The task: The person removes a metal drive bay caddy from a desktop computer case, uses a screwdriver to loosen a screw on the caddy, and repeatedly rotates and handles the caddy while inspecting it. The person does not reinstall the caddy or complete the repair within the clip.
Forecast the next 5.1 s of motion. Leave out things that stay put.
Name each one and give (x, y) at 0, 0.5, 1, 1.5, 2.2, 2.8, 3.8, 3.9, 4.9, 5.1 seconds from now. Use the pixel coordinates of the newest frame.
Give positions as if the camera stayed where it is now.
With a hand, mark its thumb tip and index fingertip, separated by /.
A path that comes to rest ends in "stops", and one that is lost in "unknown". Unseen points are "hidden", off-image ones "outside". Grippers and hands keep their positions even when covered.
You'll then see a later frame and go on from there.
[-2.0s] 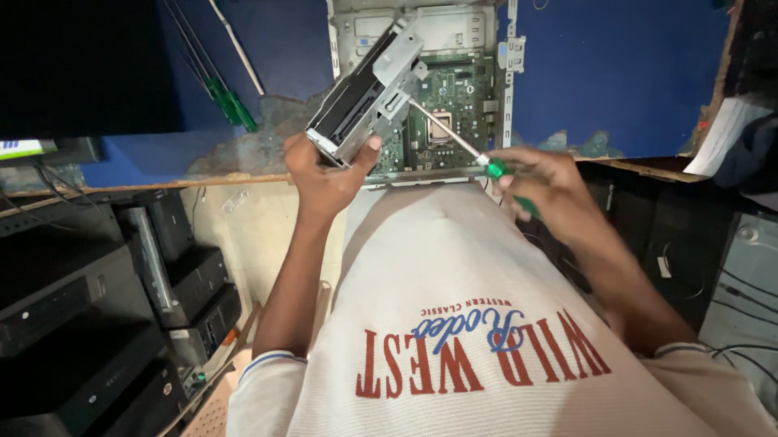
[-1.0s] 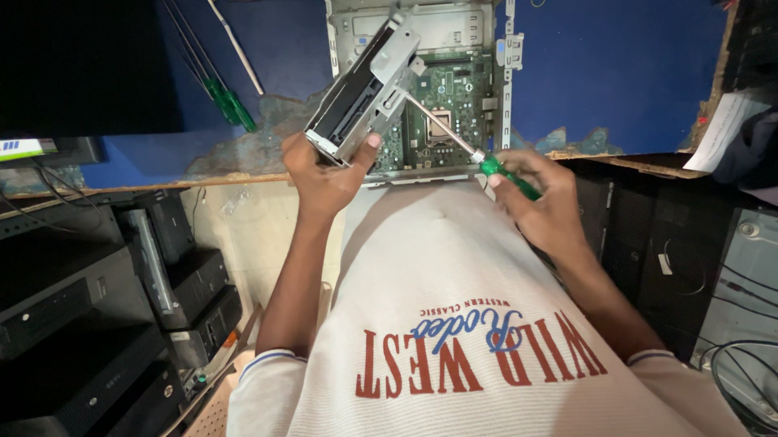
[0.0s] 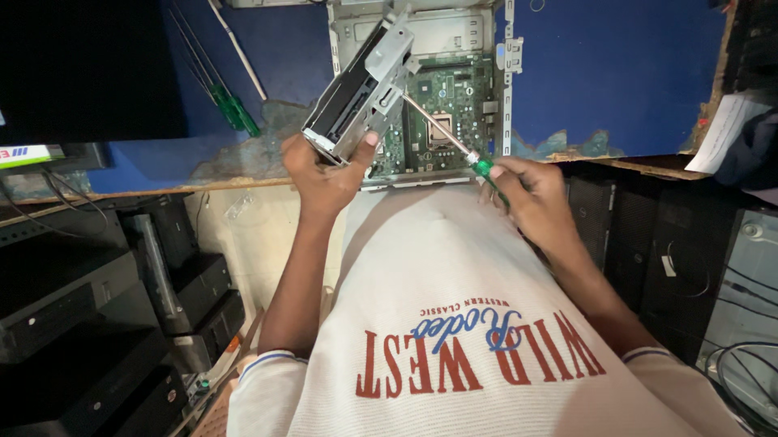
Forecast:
silver metal drive caddy: (361, 90) (362, 88) (357, 88) (356, 88) (356, 89) (436, 55) (390, 87) (384, 91) (434, 128) (441, 144)
green-handled screwdriver: (467, 153) (466, 151) (467, 147) (466, 147) (467, 146) (515, 132) (564, 99) (558, 98) (554, 80) (554, 80)
left hand: (374, 131)/(352, 110) (374, 132)/(353, 111) (371, 134)/(351, 113) (369, 133)/(350, 116) (369, 133)/(352, 118) (434, 103)/(422, 81) (393, 108)/(382, 106) (385, 116)/(374, 113) (441, 149)/(414, 98) (448, 167)/(408, 90)
right hand: (491, 171)/(480, 180) (491, 161)/(481, 175) (493, 160)/(483, 165) (487, 167)/(484, 155) (491, 164)/(478, 164) (526, 158)/(535, 143) (559, 121)/(568, 114) (554, 114)/(564, 107) (438, 183)/(454, 86) (456, 194)/(456, 109)

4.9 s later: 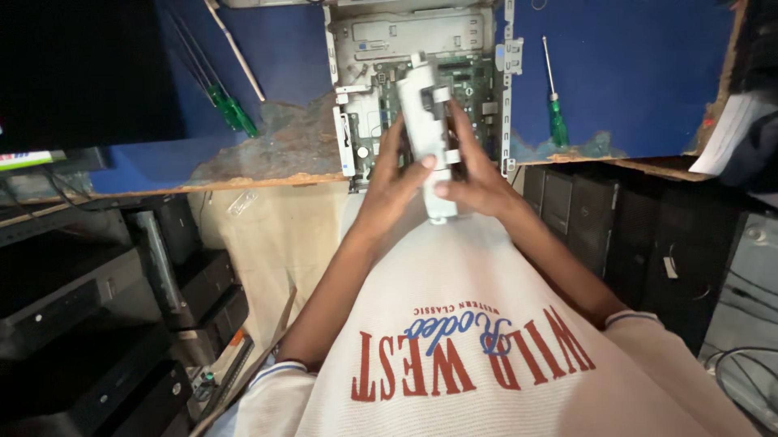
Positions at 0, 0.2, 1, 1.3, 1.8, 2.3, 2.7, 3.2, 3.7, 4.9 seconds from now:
silver metal drive caddy: (428, 136) (435, 151) (443, 163) (418, 163) (448, 150) (455, 179) (457, 176) (449, 184) (480, 200) (444, 146)
left hand: (435, 158)/(407, 105) (442, 176)/(401, 98) (444, 195)/(412, 106) (426, 190)/(400, 114) (454, 209)/(387, 118) (410, 157)/(402, 131) (408, 159)/(410, 151) (404, 164)/(408, 142) (441, 196)/(440, 163) (373, 111)/(397, 98)
right hand: (433, 192)/(448, 92) (451, 202)/(450, 115) (446, 212)/(456, 114) (430, 207)/(444, 112) (470, 190)/(462, 144) (509, 151)/(468, 140) (502, 147)/(475, 135) (491, 160)/(486, 141) (484, 175)/(485, 150) (564, 119)/(538, 45)

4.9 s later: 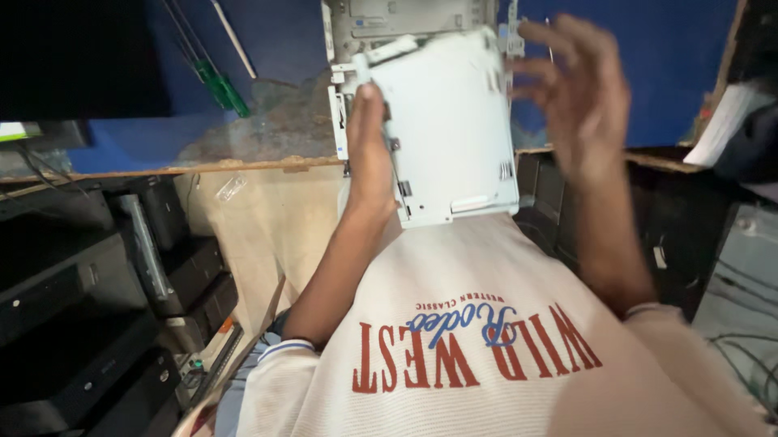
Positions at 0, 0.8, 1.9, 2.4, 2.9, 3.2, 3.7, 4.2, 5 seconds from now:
silver metal drive caddy: (444, 131) (414, 92) (493, 121) (469, 142) (451, 161) (449, 158) (446, 159) (448, 161) (442, 192)
left hand: (373, 91)/(397, 80) (332, 103)/(343, 72) (417, 155)/(418, 131) (370, 117)/(405, 113) (374, 118)/(418, 114) (373, 120)/(416, 115) (392, 170)/(377, 139) (400, 176)/(375, 144) (324, 133)/(360, 164)
right hand: (572, 101)/(547, 25) (470, 156)/(523, 72) (540, 123)/(571, 68) (511, 153)/(551, 114) (468, 187)/(505, 142) (473, 188)/(495, 144) (510, 159)/(543, 121) (530, 134)/(532, 135) (503, 142)/(498, 128)

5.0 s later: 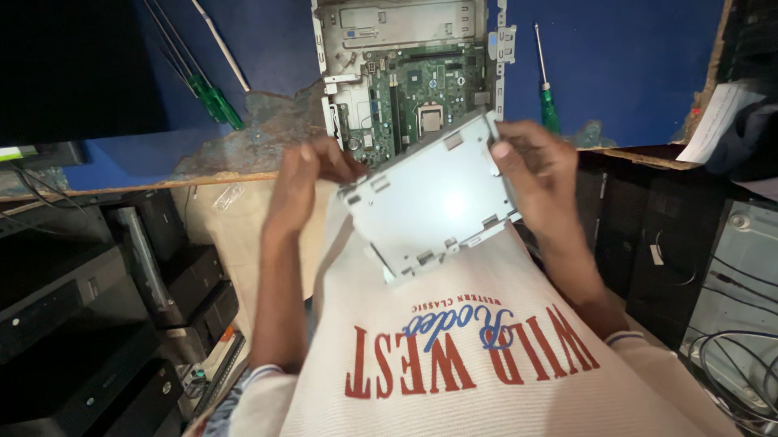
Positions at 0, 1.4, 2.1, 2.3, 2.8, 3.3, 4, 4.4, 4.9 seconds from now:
silver metal drive caddy: (432, 198) (464, 181) (449, 170) (444, 170) (439, 178) (437, 180) (460, 116) (448, 115) (438, 105)
left hand: (311, 143)/(350, 172) (417, 197)/(419, 144) (385, 144)/(392, 93) (383, 148)/(391, 98) (375, 159)/(386, 104) (371, 167)/(385, 111) (321, 126)/(382, 104) (324, 126)/(375, 104) (344, 159)/(368, 111)
right hand: (490, 146)/(484, 132) (475, 181)/(486, 92) (501, 136)/(485, 89) (507, 134)/(484, 89) (513, 149)/(491, 90) (513, 159)/(495, 89) (492, 169)/(575, 106) (490, 165)/(530, 99) (501, 110)/(505, 81)

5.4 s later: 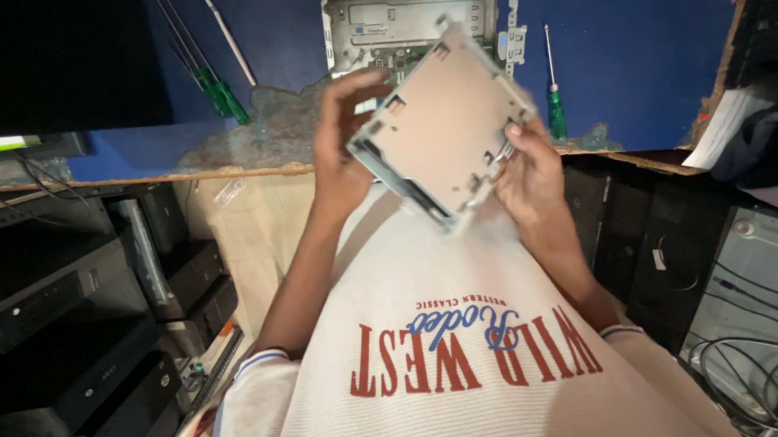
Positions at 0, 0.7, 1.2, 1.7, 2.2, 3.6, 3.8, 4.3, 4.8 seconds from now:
silver metal drive caddy: (442, 124) (444, 123) (528, 82) (566, 63) (559, 68) (480, 64) (477, 68) (478, 75) (473, 80)
left hand: (391, 129)/(371, 83) (337, 127)/(384, 109) (453, 166)/(445, 123) (488, 138)/(485, 104) (529, 133)/(520, 86) (481, 143)/(492, 81) (465, 125)/(460, 75) (458, 133)/(449, 101) (452, 127)/(454, 115)
right hand: (506, 127)/(499, 98) (479, 173)/(511, 113) (600, 84)/(616, 30) (649, 51)/(649, 15) (652, 32)/(617, 19) (561, 75)/(513, 83) (573, 76)/(505, 76) (550, 80)/(507, 84) (547, 86)/(507, 94)

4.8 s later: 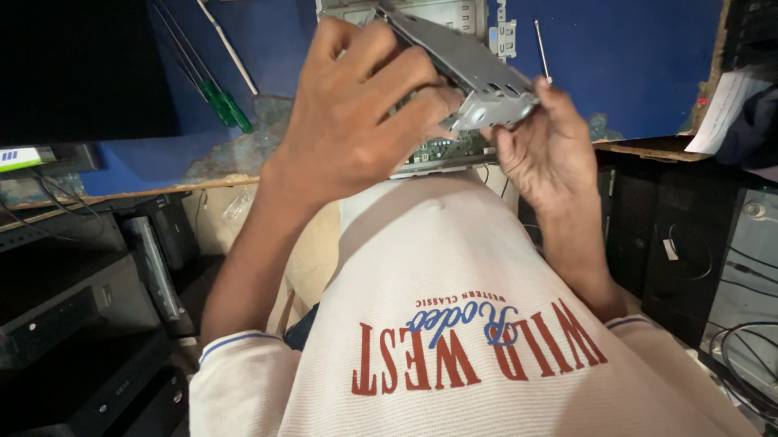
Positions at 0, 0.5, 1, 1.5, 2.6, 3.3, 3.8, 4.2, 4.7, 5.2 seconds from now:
silver metal drive caddy: (462, 68) (504, 118) (467, 69) (434, 61) (398, 67) (383, 91) (358, 80) (350, 73) (320, 87) (352, 76)
left hand: (438, 111)/(439, 97) (459, 155)/(410, 6) (428, 100)/(400, 33) (353, 20)/(378, 0) (323, 36)/(369, 5) (272, 98)/outside (288, 66)/outside (299, 63)/outside (317, 51)/outside (315, 83)/(363, 6)
right hand: (538, 76)/(499, 85) (541, 107)/(502, 113) (537, 123)/(474, 156) (531, 156)/(496, 132) (460, 162)/(496, 146) (454, 182)/(466, 190) (487, 170)/(476, 171) (456, 152)/(444, 162) (452, 164)/(476, 121) (484, 136)/(511, 91)

